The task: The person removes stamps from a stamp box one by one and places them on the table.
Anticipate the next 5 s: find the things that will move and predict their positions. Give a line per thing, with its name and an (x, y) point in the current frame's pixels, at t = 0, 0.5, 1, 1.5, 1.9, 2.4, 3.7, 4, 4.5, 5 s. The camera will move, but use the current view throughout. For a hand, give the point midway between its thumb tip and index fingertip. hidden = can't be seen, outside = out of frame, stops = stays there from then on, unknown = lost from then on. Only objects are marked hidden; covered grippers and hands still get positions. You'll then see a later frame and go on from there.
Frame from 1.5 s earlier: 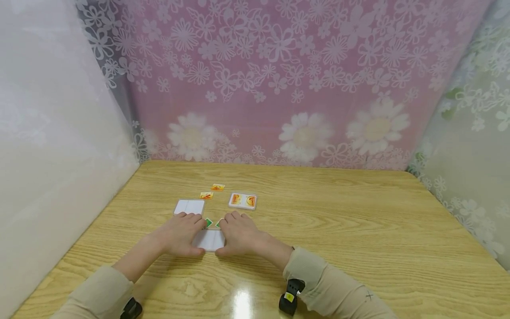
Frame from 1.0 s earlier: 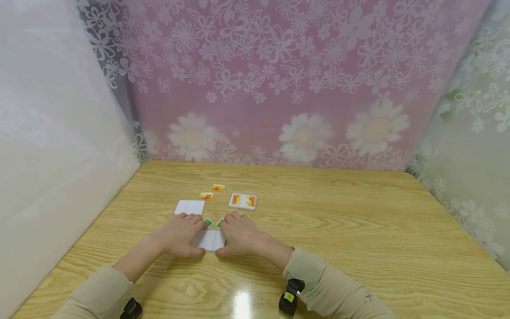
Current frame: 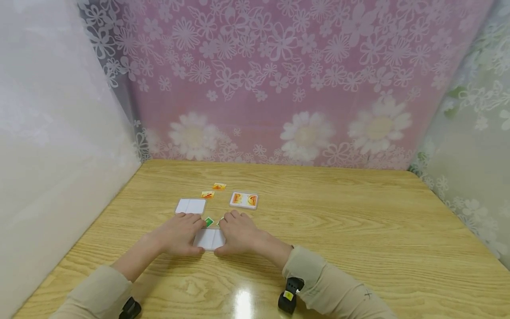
left hand: (210, 237) (211, 239) (214, 237) (214, 240) (216, 233) (221, 213) (243, 196) (245, 198) (245, 203) (245, 207)
right hand: (225, 239) (225, 240) (225, 240) (225, 241) (230, 238) (247, 217) (258, 197) (258, 200) stops

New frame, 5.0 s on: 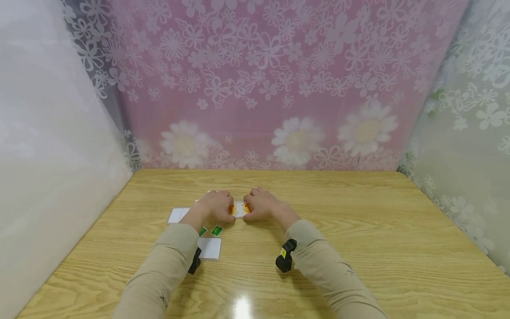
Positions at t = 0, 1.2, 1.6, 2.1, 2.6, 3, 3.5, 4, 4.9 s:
clear plastic box lid: (239, 208) (238, 209) (238, 209) (238, 209) (238, 208) (239, 207) (254, 203) (270, 209) (252, 238)
right hand: (250, 209) (246, 210) (247, 210) (246, 209) (247, 209) (249, 207) (266, 203) (276, 209) (262, 236)

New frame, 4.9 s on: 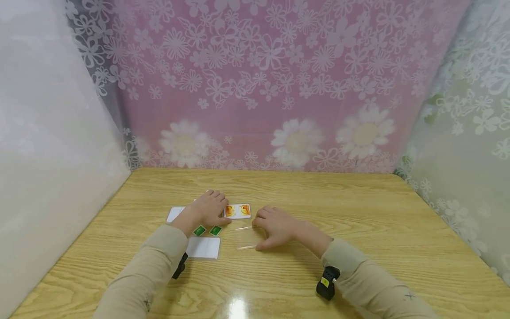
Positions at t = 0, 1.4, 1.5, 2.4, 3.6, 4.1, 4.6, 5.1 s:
right hand: (261, 236) (256, 204) (255, 203) (249, 205) (250, 208) (249, 207) stops

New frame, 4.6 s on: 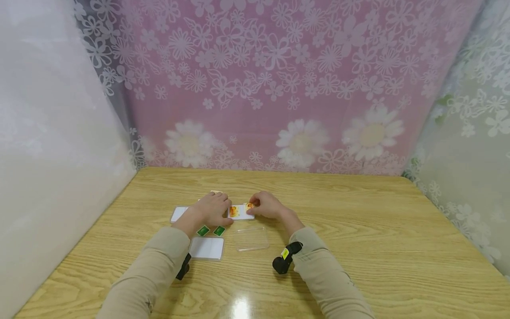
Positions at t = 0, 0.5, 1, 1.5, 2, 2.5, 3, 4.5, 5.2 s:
orange and yellow stamp: (249, 207) (249, 207) (250, 206) (251, 198) (251, 197) (250, 197) (251, 198) hidden hidden
right hand: (253, 207) (255, 205) (259, 202) (262, 195) (262, 194) (263, 194) (264, 197) (252, 197) (242, 206)

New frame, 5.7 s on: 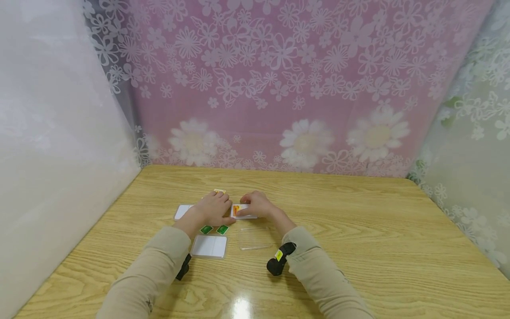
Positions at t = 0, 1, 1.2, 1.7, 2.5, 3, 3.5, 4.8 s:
orange and yellow stamp: (237, 210) (237, 209) (238, 208) (238, 207) (239, 206) (240, 206) (243, 201) (241, 194)
right hand: (243, 207) (244, 208) (245, 208) (245, 206) (249, 203) (251, 203) (254, 198) (253, 194)

